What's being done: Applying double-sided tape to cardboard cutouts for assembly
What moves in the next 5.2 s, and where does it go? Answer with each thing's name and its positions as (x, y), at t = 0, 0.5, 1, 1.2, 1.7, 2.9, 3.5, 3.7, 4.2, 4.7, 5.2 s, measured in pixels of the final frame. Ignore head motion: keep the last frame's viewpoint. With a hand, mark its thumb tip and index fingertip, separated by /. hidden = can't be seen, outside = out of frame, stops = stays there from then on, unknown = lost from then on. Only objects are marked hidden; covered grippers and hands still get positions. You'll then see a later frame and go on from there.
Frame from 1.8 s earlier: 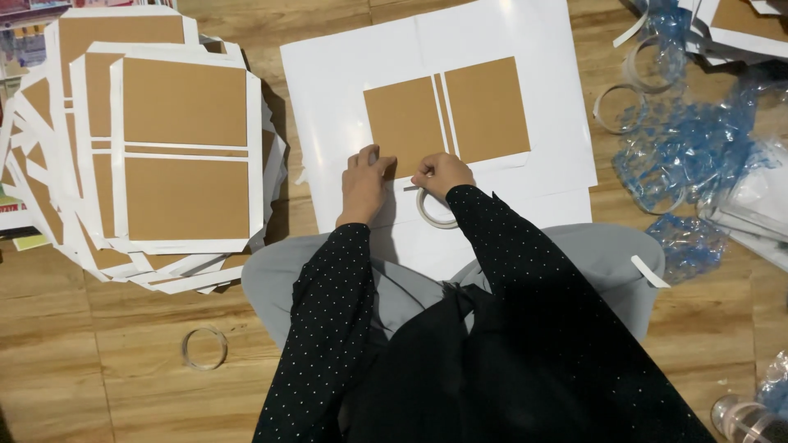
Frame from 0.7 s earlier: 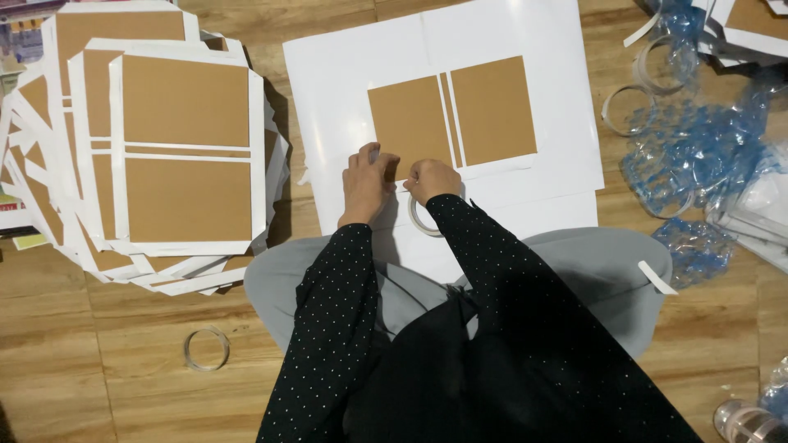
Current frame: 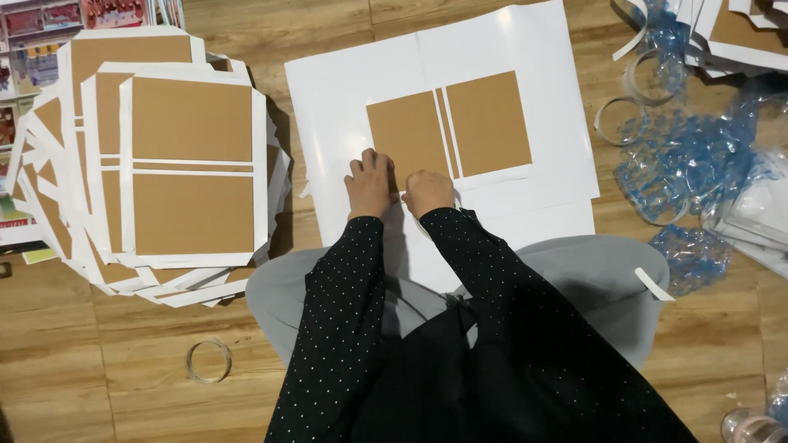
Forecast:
white double-sided tape roll: (426, 218) (497, 189) (551, 194) (550, 197) (549, 199) (540, 197) (538, 196) (539, 198) (543, 203) (543, 201) (545, 190)
left hand: (392, 200)/(386, 170) (394, 200)/(386, 169) (395, 200)/(385, 170) (394, 200)/(385, 170) (395, 201)/(386, 171) (395, 198)/(387, 169) (492, 219)/(484, 179) (468, 225)/(445, 189) (415, 226)/(380, 202) (511, 197)/(519, 168) (513, 203)/(515, 169)
right hand: (411, 192)/(413, 190) (466, 181)/(476, 174) (525, 170)/(531, 167) (526, 168)/(530, 167) (531, 166)/(535, 167) (534, 164)/(534, 162) (534, 163)/(534, 159) (535, 164)/(536, 160) (533, 162)/(534, 162) (531, 158)/(532, 161) (519, 164)/(532, 144)

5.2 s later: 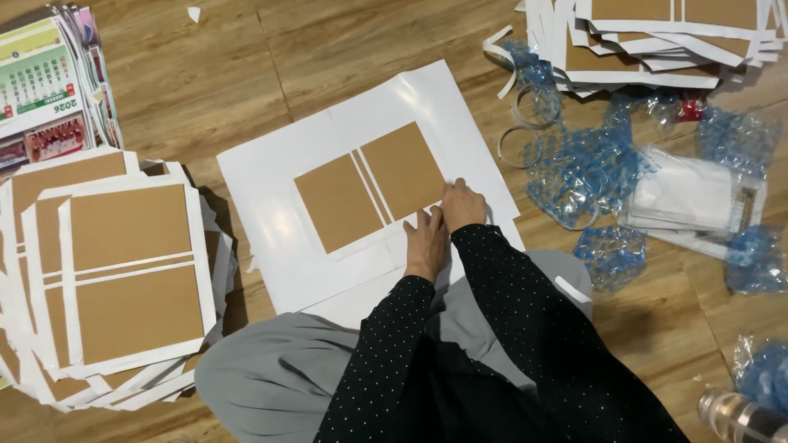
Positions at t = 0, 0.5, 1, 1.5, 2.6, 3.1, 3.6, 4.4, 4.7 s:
white double-sided tape roll: (473, 223) (476, 227) (478, 224) (496, 202) hidden (419, 299) (418, 302) (416, 291) (417, 294)
left hand: (448, 240)/(442, 210) (446, 239)/(441, 207) (448, 239)/(444, 206) (450, 243)/(445, 214) (431, 283)/(422, 249) (350, 262)/(337, 238) (388, 279)/(390, 284) (375, 278)/(373, 282) (372, 284)/(370, 287)
right hand: (444, 205)/(450, 185) (455, 200)/(455, 199) (453, 203)/(454, 198) (453, 199)/(453, 203) (425, 249)/(446, 220) (379, 294)/(379, 256) (390, 296)/(393, 266) (396, 274)/(398, 269) (396, 275)/(399, 272)

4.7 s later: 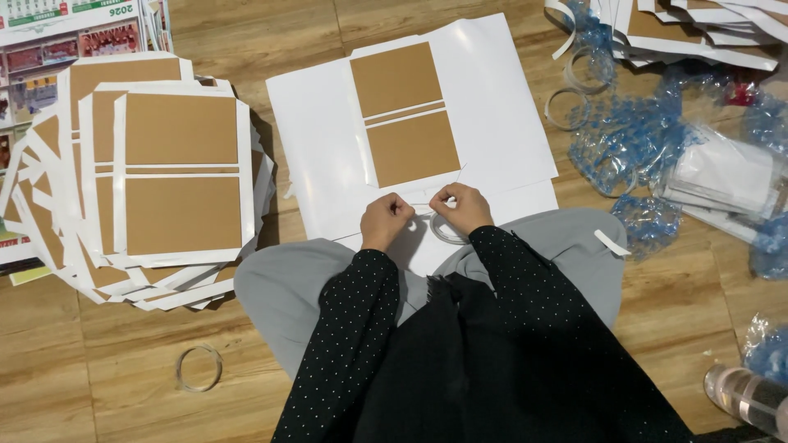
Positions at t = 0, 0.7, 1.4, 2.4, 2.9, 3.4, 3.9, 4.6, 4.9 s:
white double-sided tape roll: (451, 226) (434, 210) (429, 209) (429, 210) (429, 208) (434, 200) (461, 192) (479, 202) (478, 202)
left hand: (408, 211)/(405, 215) (380, 188)/(380, 184) (380, 191)/(383, 183) (379, 193)/(383, 183) (390, 190)/(383, 182) (381, 187)/(378, 173) stops
right hand: (433, 206)/(435, 203) (409, 187)/(413, 186) (408, 182)/(412, 183) (409, 183)/(410, 184) (409, 181)/(411, 183) (407, 182)/(410, 181) (433, 175)/(443, 173) (459, 177)/(464, 176) (462, 174)/(465, 178)

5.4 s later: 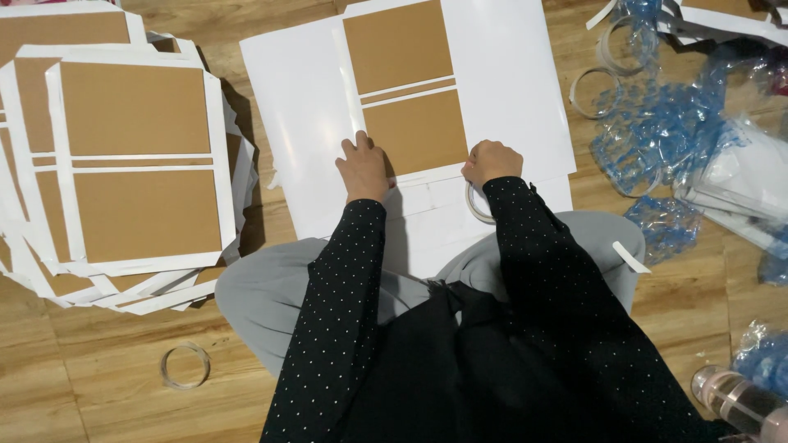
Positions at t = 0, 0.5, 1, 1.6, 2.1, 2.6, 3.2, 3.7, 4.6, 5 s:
brown cardboard cutout with white paper border: (408, 91) (408, 91) (408, 91) (408, 91) (408, 91) (407, 94) (426, 113) (429, 129) (447, 121) (447, 121)
white double-sided tape roll: (486, 202) (486, 202) (482, 199) (515, 157) (515, 214) (475, 194) (443, 238) (420, 261) (447, 308) (474, 375)
left hand: (377, 183)/(377, 160) (374, 185)/(376, 161) (442, 191)/(453, 170) (438, 202)/(453, 180) (442, 218)/(450, 187) (375, 184)/(351, 173) (384, 175)/(363, 156) (402, 179)/(384, 155) (453, 289)/(437, 285) (498, 391)/(476, 365)
right hand: (473, 166)/(474, 171) (471, 164)/(473, 168) (467, 162)/(468, 165) (469, 155)/(466, 157) (507, 150)/(521, 164) (456, 153)/(470, 137) (418, 218)/(429, 191) (401, 247)/(400, 237) (467, 272)/(447, 280) (468, 254)/(432, 265)

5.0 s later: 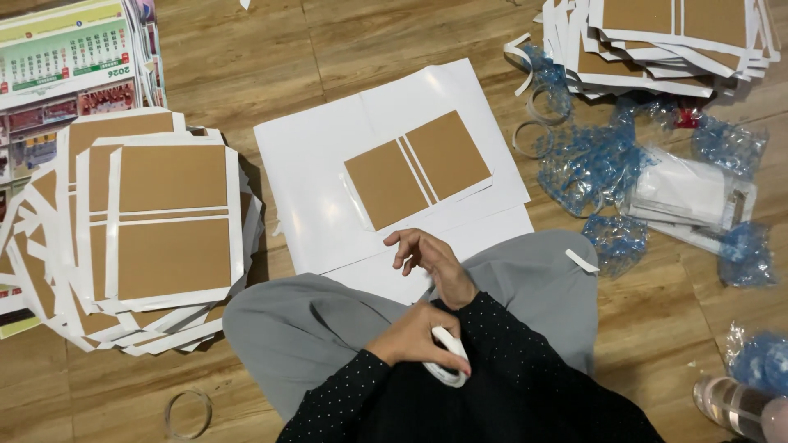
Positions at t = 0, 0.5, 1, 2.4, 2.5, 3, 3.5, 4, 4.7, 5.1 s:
brown cardboard cutout with white paper border: (417, 170) (417, 170) (417, 170) (415, 170) (416, 171) (395, 170) (385, 171) (398, 176) stops
white double-sided tape roll: (447, 357) (401, 275) (406, 257) (475, 230) (485, 227) (473, 243) (473, 243) (471, 241) (403, 247) (394, 253)
left hand: (468, 367)/(449, 349) (384, 248)/(385, 263) (380, 242)/(378, 245) (363, 238)/(348, 226) (370, 234)/(356, 227) (363, 227)/(350, 223) (351, 229)/(330, 211) (346, 241)/(339, 219) (350, 232)/(351, 230) (351, 237)/(351, 233)
right hand: (421, 239)/(398, 256) (393, 265)/(390, 252) (395, 250)/(396, 243) (468, 184)/(479, 179) (482, 178)/(499, 171) (453, 204)/(469, 186) (455, 206)/(468, 189) (452, 203)/(462, 189) (381, 234)/(383, 229) (370, 230)/(376, 228)

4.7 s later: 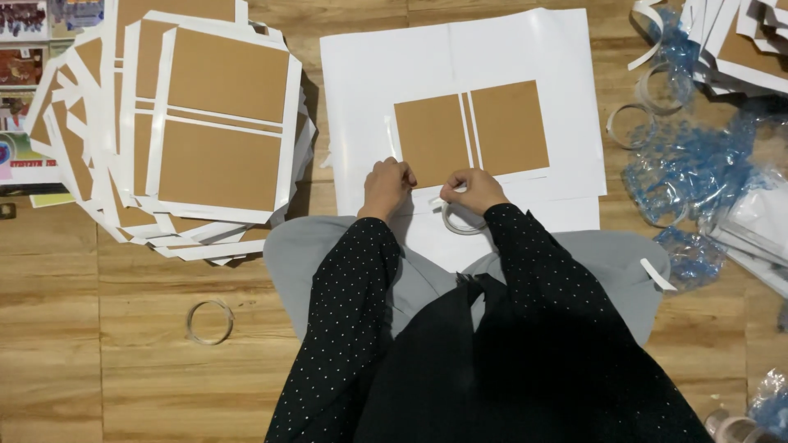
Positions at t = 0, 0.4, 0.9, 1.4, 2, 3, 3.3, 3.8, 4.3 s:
white double-sided tape roll: (463, 215) (448, 218) (443, 220) (441, 220) (483, 201) (571, 197) (571, 197) (570, 198) (562, 197)
left hand: (407, 185)/(408, 182) (404, 189)/(406, 185) (405, 192)/(405, 184) (411, 194)/(407, 186) (409, 191)/(405, 173) (415, 192)/(407, 177) (415, 192)/(407, 180) (415, 193)/(406, 177) (424, 180)/(423, 171)
right hand: (443, 196)/(445, 191) (429, 188)/(434, 187) (429, 188)/(434, 188) (428, 187)/(433, 188) (457, 178)/(461, 168) (550, 173)/(555, 171) (554, 172)/(557, 174) (557, 169)/(558, 173) (551, 161)/(555, 170)

